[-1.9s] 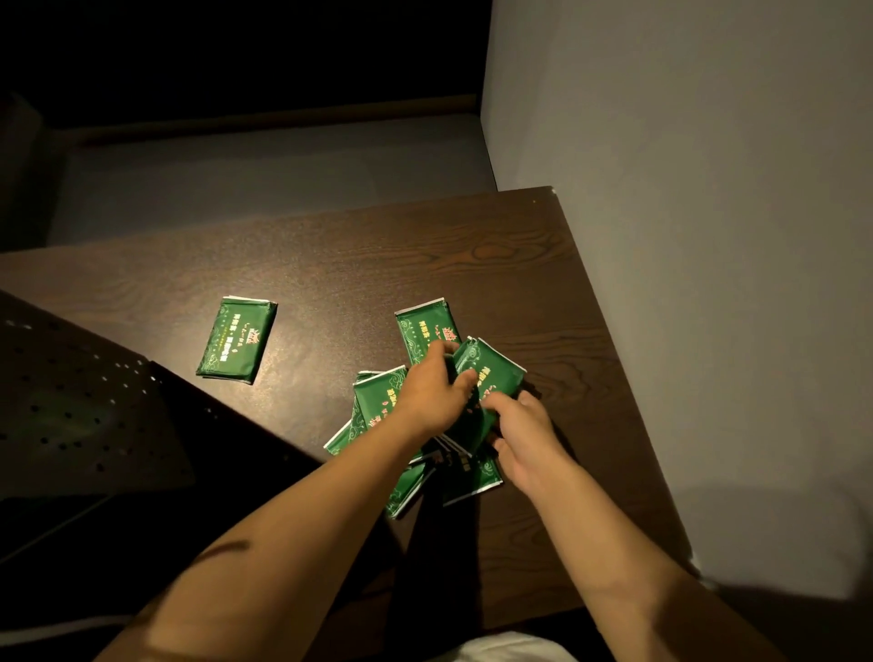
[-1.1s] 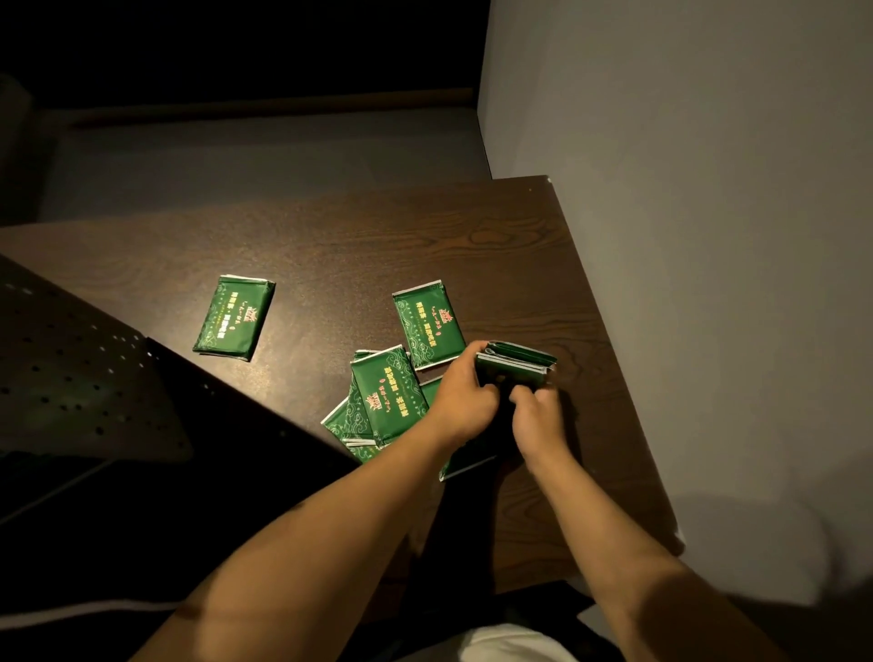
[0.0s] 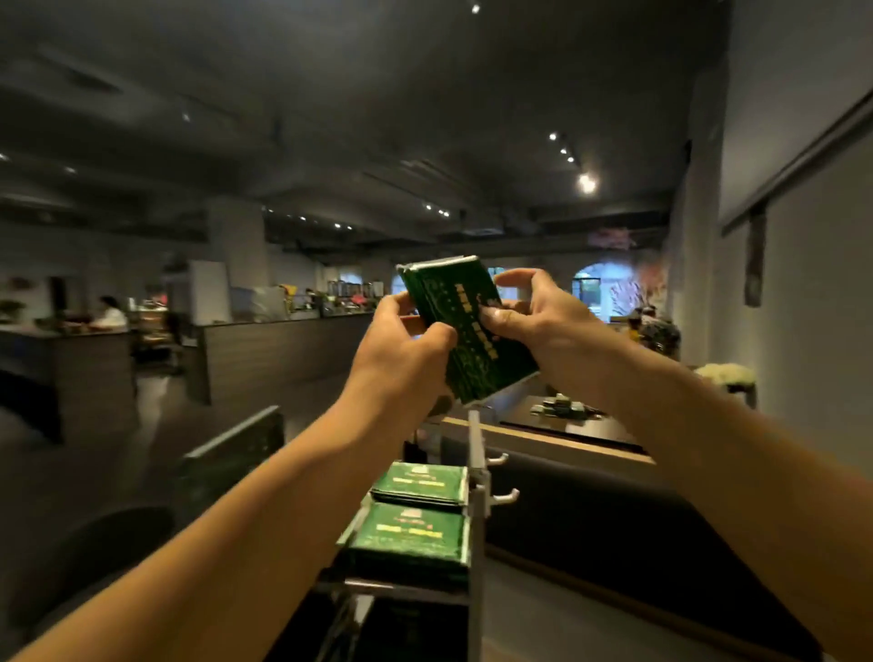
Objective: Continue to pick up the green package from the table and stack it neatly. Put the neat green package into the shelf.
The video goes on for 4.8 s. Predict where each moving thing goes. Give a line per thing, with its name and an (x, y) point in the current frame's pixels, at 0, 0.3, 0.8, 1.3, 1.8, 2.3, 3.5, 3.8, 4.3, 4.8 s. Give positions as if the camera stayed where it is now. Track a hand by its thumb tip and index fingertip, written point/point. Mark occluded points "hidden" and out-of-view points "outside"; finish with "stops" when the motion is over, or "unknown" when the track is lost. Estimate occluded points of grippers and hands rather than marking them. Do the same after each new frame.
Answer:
stack of green packages: (468, 328) (311, 375) (280, 444) stops
left hand: (458, 328)/(444, 296) (305, 384)/(319, 371) (279, 435)/(289, 429) (262, 419)/(270, 419) (428, 354)/(427, 318) (696, 600)/(708, 579) outside outside outside outside
right hand: (480, 317)/(485, 286) (335, 363)/(326, 353) (315, 442)/(302, 440) (306, 420)/(302, 421) (443, 363)/(428, 368) (749, 648)/(729, 640) outside outside outside outside

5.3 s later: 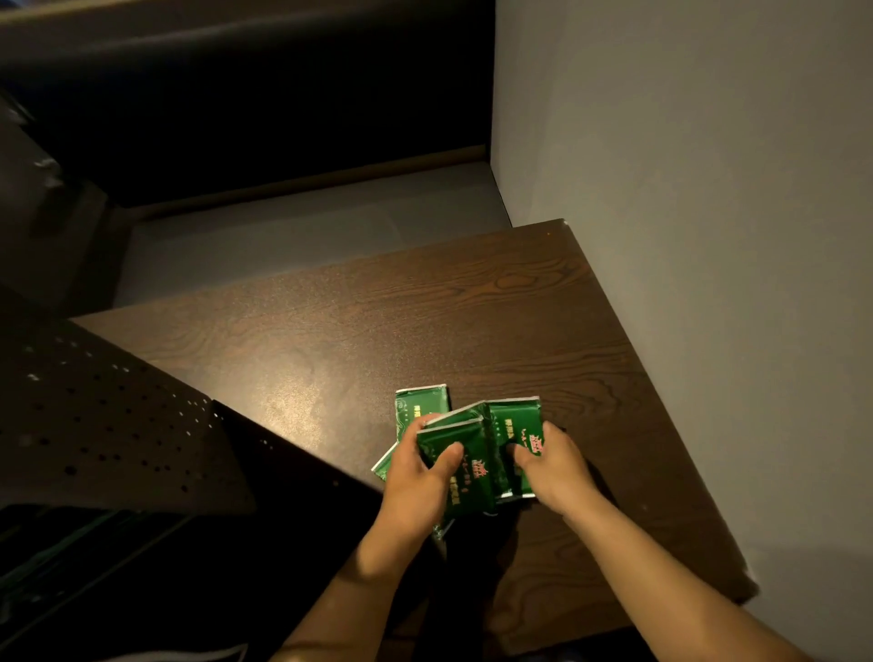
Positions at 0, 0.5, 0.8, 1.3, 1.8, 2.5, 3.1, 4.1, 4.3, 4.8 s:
green package: (460, 467) (524, 448) (528, 451) (532, 437) (520, 329) hidden hidden hidden hidden hidden
green package: (516, 445) (544, 423) (543, 432) (536, 421) hidden hidden hidden hidden hidden hidden
left hand: (458, 444)/(453, 417) (524, 454)/(523, 437) (519, 466)/(504, 412) (516, 470)/(512, 399) (505, 339)/(495, 281) unknown
right hand: (515, 441)/(522, 431) (553, 467)/(533, 423) (542, 472)/(535, 433) (538, 465)/(530, 421) (532, 343)/(553, 284) unknown

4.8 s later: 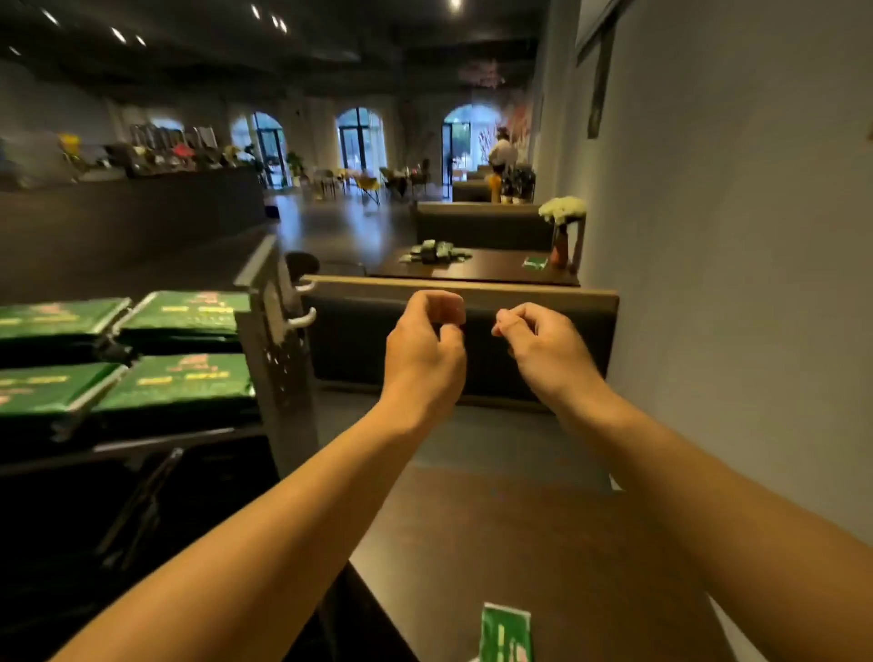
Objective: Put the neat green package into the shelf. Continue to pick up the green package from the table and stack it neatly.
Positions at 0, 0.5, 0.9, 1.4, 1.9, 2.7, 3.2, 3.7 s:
small stack of green packages: (505, 635) (505, 635) (500, 651) outside (503, 643) (503, 547) (475, 203) (73, 86)
left hand: (450, 323)/(462, 298) (456, 579)/(453, 565) outside/(445, 652) outside outside/(491, 653) (496, 577)/(501, 545) (465, 289)/(466, 256) (56, 107)/(98, 110)
right hand: (501, 304)/(489, 331) (524, 563)/(520, 569) outside/(529, 640) outside outside/(509, 653) (521, 574)/(511, 549) (491, 277)/(468, 255) (162, 109)/(131, 89)

